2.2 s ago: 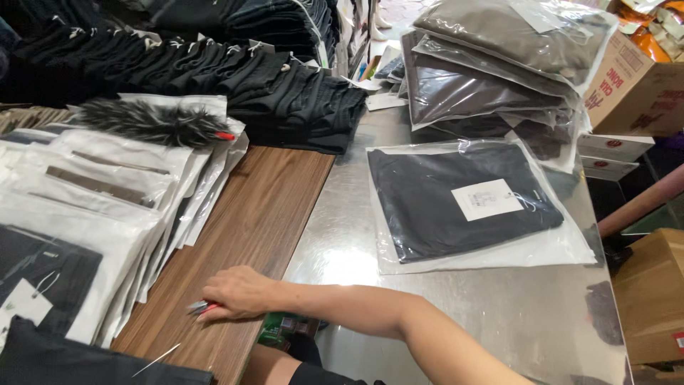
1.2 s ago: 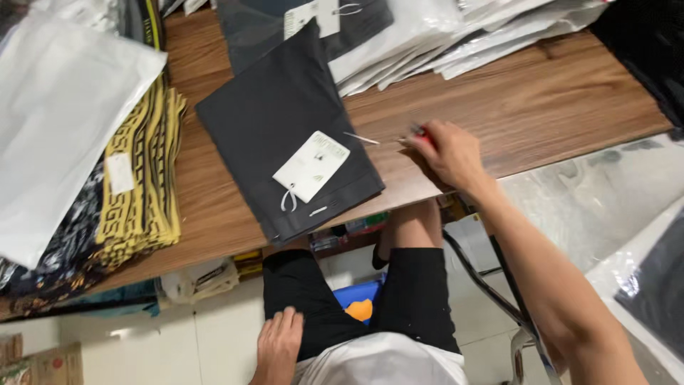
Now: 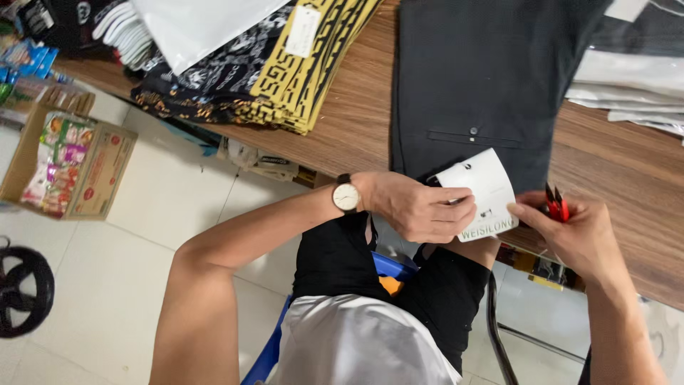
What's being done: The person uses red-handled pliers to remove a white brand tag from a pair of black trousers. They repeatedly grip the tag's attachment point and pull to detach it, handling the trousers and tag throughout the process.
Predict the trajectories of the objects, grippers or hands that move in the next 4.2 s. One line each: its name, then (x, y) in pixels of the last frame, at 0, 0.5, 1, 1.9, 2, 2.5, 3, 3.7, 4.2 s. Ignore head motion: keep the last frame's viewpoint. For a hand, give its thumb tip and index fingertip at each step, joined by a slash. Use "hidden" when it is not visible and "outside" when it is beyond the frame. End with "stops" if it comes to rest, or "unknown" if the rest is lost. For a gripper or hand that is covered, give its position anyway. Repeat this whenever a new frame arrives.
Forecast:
red-handled snips: (556, 205) (534, 224) (512, 224) (520, 259) (515, 253) (512, 241) stops
folded black trousers: (481, 86) (470, 97) (463, 114) stops
white WEISILONG brand tag: (479, 195) (479, 205) (457, 206) (455, 207) (461, 206) (468, 205) (466, 211) (468, 212) (468, 204)
left hand: (450, 226)/(462, 214) (425, 242)/(429, 231) (453, 233)/(456, 228) (471, 228)/(476, 216) (477, 226)/(479, 217) (485, 221)/(485, 212) (488, 225)/(490, 219) (490, 226)/(492, 224) (487, 222)/(490, 215)
right hand: (519, 208)/(523, 202) (513, 219)/(516, 217) (490, 218)/(492, 218) (542, 252)/(510, 257) (539, 244)/(502, 258) (535, 237)/(497, 228) (537, 235)/(494, 219) (537, 232)/(495, 221) (537, 230)/(500, 237)

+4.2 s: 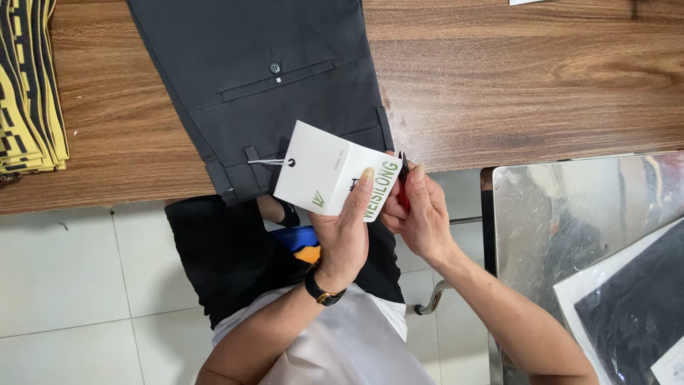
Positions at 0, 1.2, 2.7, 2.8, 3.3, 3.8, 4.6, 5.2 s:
white WEISILONG brand tag: (337, 173) (332, 171) (335, 170) (335, 169) (332, 167) (326, 162) (341, 172) (344, 172)
left hand: (367, 181)/(369, 171) (363, 183)/(363, 171) (367, 181)/(369, 169) (368, 181)/(370, 170) (365, 181)/(367, 168) (358, 173)/(357, 164) (364, 178)/(367, 161) (365, 173)/(367, 157)
right hand: (423, 167)/(389, 187) (423, 169)/(398, 198) (424, 165)/(398, 193) (426, 164)/(402, 194) (420, 167)/(408, 202) (425, 170)/(404, 203) (424, 166)/(396, 188) (426, 162)/(395, 182)

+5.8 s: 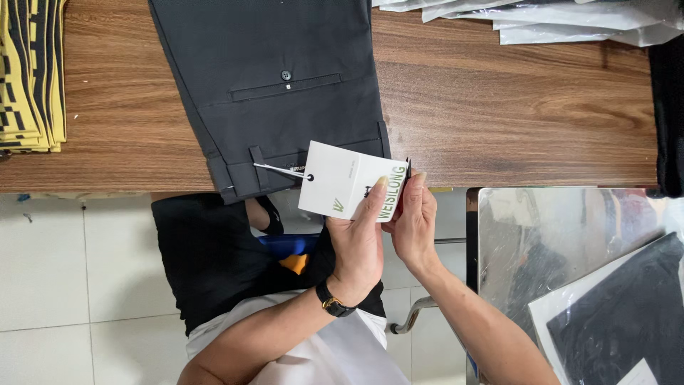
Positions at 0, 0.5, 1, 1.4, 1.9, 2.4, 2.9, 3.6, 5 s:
right hand: (421, 179)/(386, 184) (424, 178)/(386, 183) (427, 177)/(387, 191) (427, 179)/(386, 182) (425, 178)/(386, 180) (431, 180)/(391, 191) (426, 180)/(387, 187) (427, 180)/(388, 186) (429, 177)/(407, 205)

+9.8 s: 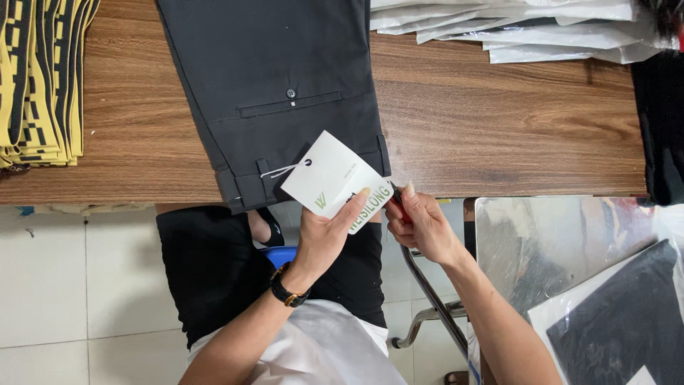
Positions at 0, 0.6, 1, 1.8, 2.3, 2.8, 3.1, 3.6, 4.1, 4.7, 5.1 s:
red-handled snips: (400, 203) (439, 182) (426, 193) (435, 186) (451, 176) (457, 176) (455, 172) (417, 172) (411, 147) (486, 245) (398, 164)
white WEISILONG brand tag: (336, 183) (309, 166) (297, 152) (336, 178) (354, 175) (361, 177) (367, 179) (366, 155) (333, 159) (323, 160) (322, 161)
left hand: (362, 200)/(368, 189) (340, 185)/(343, 166) (330, 171)/(331, 148) (347, 193)/(351, 177) (351, 196)/(372, 189) (376, 254)/(362, 241) (388, 176)/(385, 144) (380, 131)/(358, 129) (338, 123)/(355, 104) (321, 123)/(330, 118) (326, 133)/(321, 124)
right hand: (415, 186)/(406, 219) (460, 174)/(432, 166) (446, 186)/(423, 173) (388, 194)/(424, 209) (406, 179)/(442, 194) (413, 177)/(447, 194) (410, 174)/(443, 190) (435, 157)/(402, 169) (418, 147)/(389, 135) (478, 266)/(481, 232) (408, 148)/(379, 154)

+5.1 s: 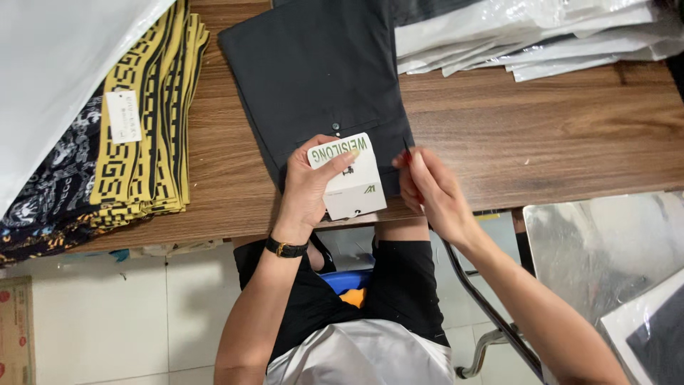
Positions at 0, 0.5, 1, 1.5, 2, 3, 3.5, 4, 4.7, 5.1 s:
red-handled snips: (413, 171) (381, 172) (380, 170) (380, 169) (378, 167) (379, 166) (379, 166) (376, 166) stops
left hand: (349, 154)/(345, 147) (339, 148)/(341, 133) (338, 147)/(340, 136) (340, 148)/(340, 138) (340, 147)/(340, 137) (341, 149)/(344, 141) (342, 151)/(344, 148) (341, 154)/(344, 139) stops
right hand: (418, 156)/(396, 166) (378, 147)/(363, 158) (377, 147)/(367, 164) (377, 145)/(368, 165) (374, 145)/(367, 165) (376, 142)/(363, 158) (375, 142)/(365, 161) (376, 143)/(367, 164) (378, 142)/(371, 166) (378, 142)/(372, 168)

